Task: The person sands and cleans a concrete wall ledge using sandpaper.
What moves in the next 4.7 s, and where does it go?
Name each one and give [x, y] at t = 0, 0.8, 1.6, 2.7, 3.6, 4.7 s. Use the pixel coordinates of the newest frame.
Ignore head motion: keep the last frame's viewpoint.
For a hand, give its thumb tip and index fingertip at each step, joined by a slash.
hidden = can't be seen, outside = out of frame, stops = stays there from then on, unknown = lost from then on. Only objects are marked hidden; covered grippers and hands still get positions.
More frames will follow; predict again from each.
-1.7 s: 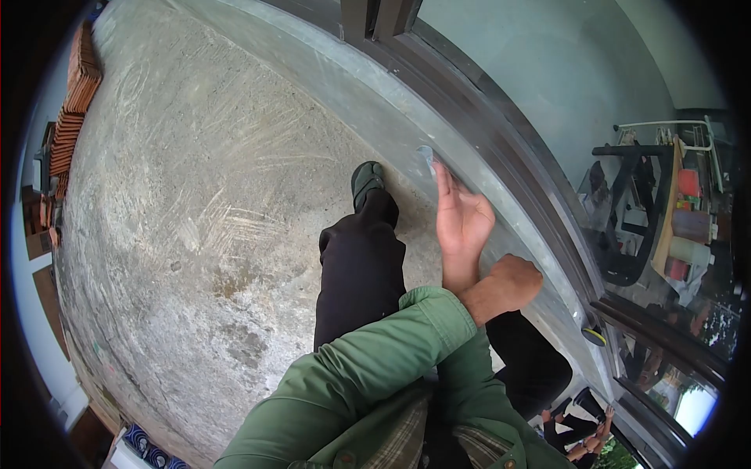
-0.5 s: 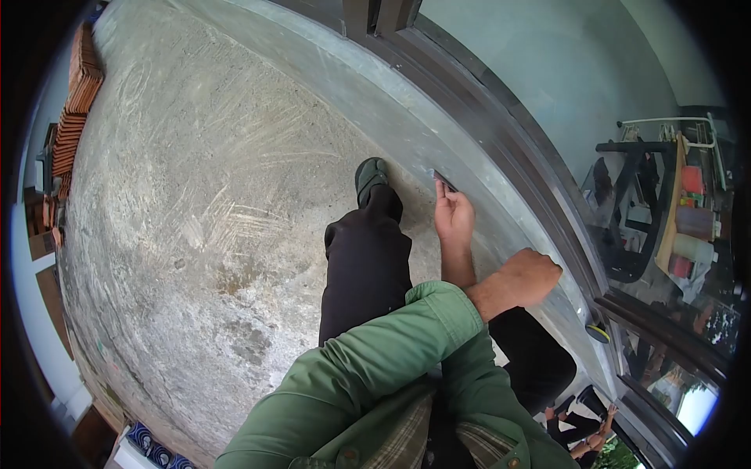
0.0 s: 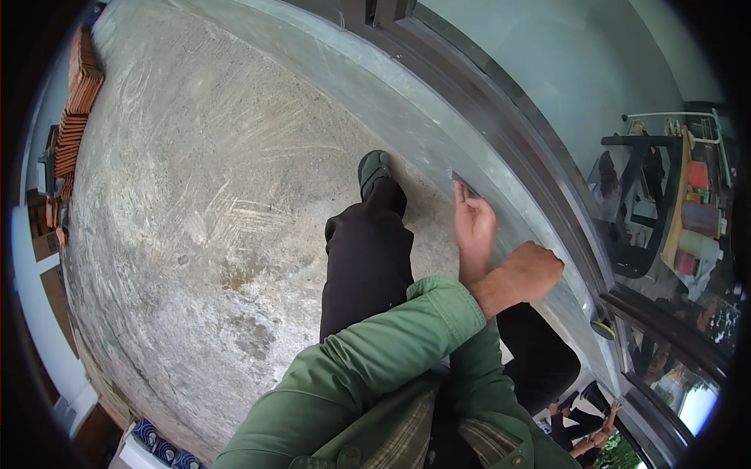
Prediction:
small gray sandpaper piece: [462, 184] [468, 197] [439, 181] [457, 188] [483, 200] [374, 118]
left hand: [541, 280]/[544, 272] [549, 282]/[548, 277] [545, 282]/[541, 278] [543, 285]/[541, 281] [539, 219]/[529, 220] [381, 122]/[372, 122]
right hand: [467, 199]/[471, 178] [470, 212]/[478, 190] [437, 189]/[446, 170] [456, 206]/[465, 184] [520, 225]/[509, 200] [589, 343]/[591, 329]

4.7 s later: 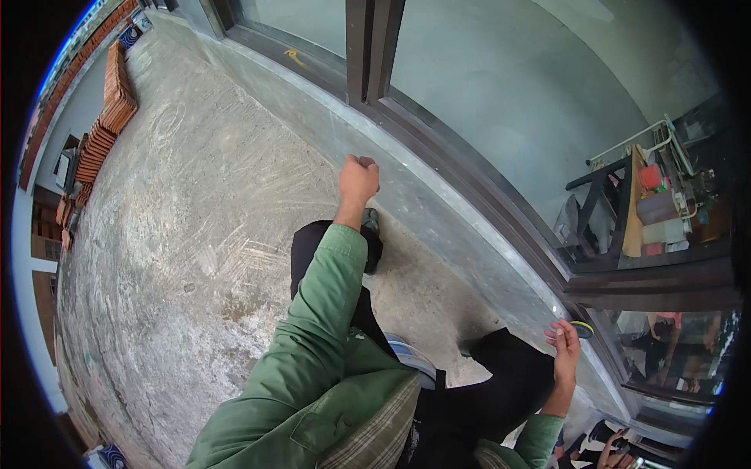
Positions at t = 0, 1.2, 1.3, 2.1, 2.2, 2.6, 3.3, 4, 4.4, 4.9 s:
small gray sandpaper piece: [365, 162] [374, 166] [378, 164] hidden hidden hidden [383, 165] [394, 175] [405, 187] [416, 190]
left hand: [369, 164]/[363, 165] [378, 140]/[377, 161] [381, 138]/[378, 162] [352, 128]/[376, 140] unknown
right hand: [560, 327]/[560, 318] [525, 324]/[526, 319] [526, 324]/[526, 318] [524, 319]/[524, 317] [525, 318]/[524, 315] [526, 318]/[524, 317] [531, 316]/[526, 317] [537, 314]/[526, 317] stops

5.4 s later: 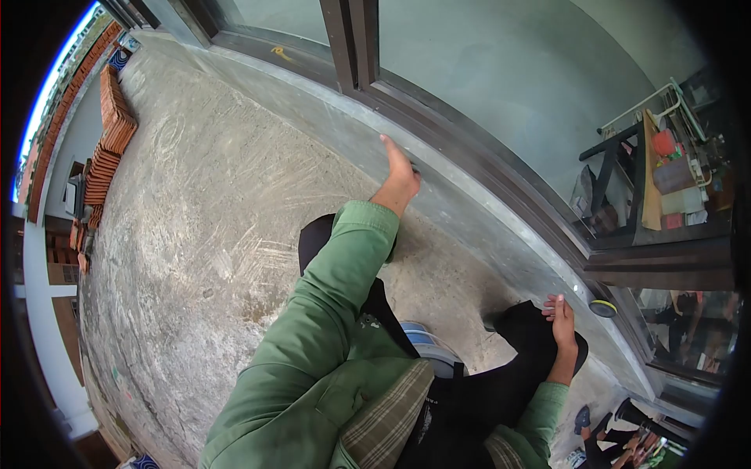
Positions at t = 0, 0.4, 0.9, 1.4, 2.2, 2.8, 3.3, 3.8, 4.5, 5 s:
small gray sandpaper piece: [414, 169] [404, 164] [390, 159] [377, 154] [403, 154] [368, 143] [379, 145] [372, 149] [374, 143] [367, 144]

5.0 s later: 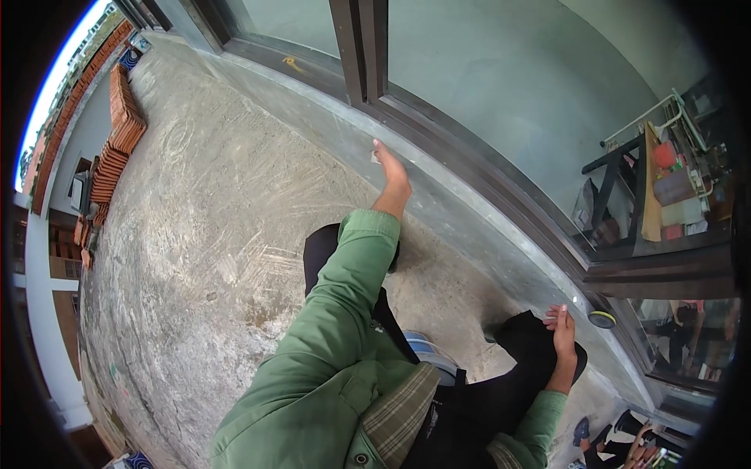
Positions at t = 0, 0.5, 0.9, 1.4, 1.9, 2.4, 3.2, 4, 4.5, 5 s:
small gray sandpaper piece: [374, 156] [380, 165] [373, 154] [378, 166] [374, 151] [371, 151] [397, 165] [394, 166] [395, 159] [405, 166]
left hand: [374, 143]/[381, 151] [381, 150]/[383, 156] [382, 144]/[376, 150] [378, 149]/[381, 154] [382, 148]/[377, 153] [379, 145]/[378, 149] [406, 154]/[393, 162] [404, 156]/[395, 165] [416, 159]/[402, 166] [427, 164]/[407, 167]

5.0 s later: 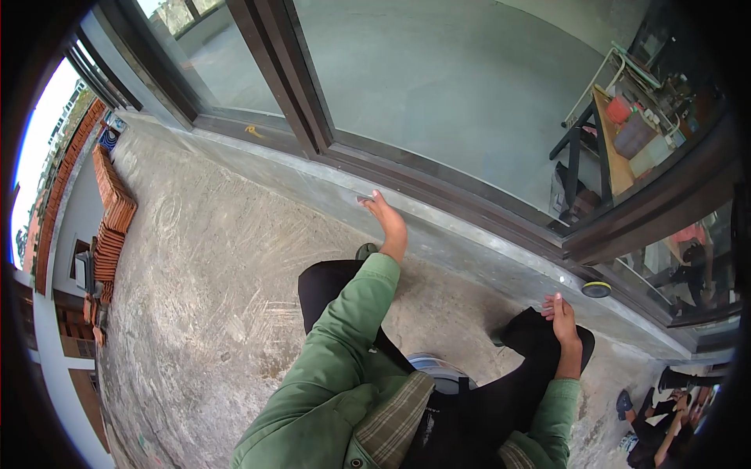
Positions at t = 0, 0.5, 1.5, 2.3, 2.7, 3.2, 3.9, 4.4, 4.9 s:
small gray sandpaper piece: [364, 202] [397, 212] [393, 210] [380, 206] [360, 197] [342, 191] [318, 184] [310, 179] [314, 178]
left hand: [381, 195]/[368, 202] [413, 204]/[389, 208] [411, 202]/[386, 206] [395, 194]/[373, 202] [372, 180]/[355, 195] [324, 174]/[344, 181] [308, 167]/[320, 184] [306, 167]/[312, 180] [311, 166]/[314, 182]

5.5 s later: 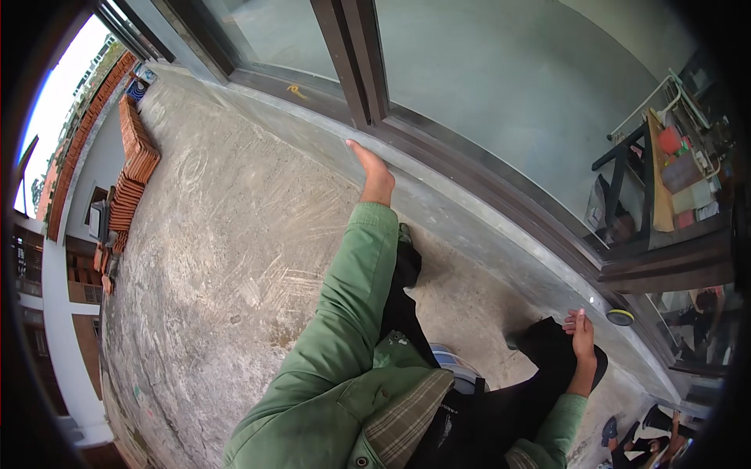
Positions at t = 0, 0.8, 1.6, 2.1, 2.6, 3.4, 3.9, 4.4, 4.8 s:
small gray sandpaper piece: [361, 154] [361, 159] [370, 155] [361, 154] [370, 158] hidden hidden hidden [362, 176]
right hand: [583, 309]/[569, 314] [583, 308]/[569, 312] [585, 308]/[570, 312] [582, 307]/[568, 312] [584, 307]/[570, 311] [579, 311]/[567, 316] [707, 233]/[697, 189] unknown

